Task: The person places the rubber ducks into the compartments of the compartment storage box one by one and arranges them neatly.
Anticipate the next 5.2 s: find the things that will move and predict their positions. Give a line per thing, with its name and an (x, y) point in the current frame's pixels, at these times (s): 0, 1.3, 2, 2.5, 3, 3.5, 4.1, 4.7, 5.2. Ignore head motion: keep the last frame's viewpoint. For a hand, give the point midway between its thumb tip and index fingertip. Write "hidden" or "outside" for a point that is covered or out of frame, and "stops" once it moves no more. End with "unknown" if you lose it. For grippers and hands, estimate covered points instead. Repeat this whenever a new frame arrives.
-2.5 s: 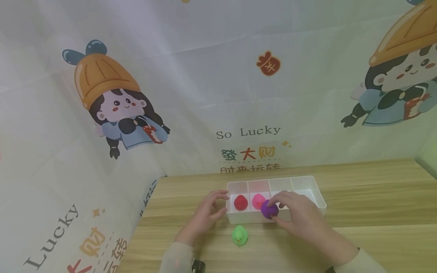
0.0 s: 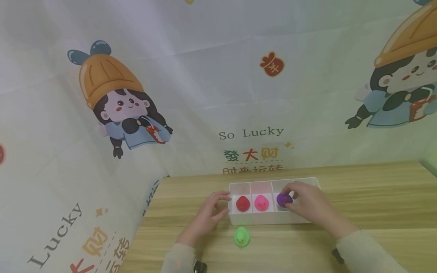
right hand: (274, 196) (273, 197) (274, 197) (271, 193) (267, 190) (262, 199) (253, 208) (246, 217) (239, 225)

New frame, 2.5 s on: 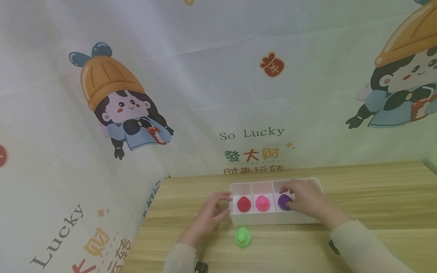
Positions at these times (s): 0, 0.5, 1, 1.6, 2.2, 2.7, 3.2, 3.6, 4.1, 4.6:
right hand: (272, 194) (268, 191) (263, 199) (255, 209) (247, 218) (240, 225) (238, 230) (236, 231) stops

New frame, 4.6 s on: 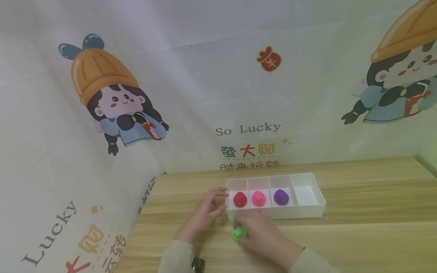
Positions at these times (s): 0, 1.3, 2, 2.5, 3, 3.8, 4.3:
green rubber duck: (239, 233) (246, 225) (258, 215) (267, 208) (280, 199) (298, 194) (303, 191)
right hand: (229, 226) (237, 219) (251, 210) (259, 203) (271, 195) (288, 189) (293, 187)

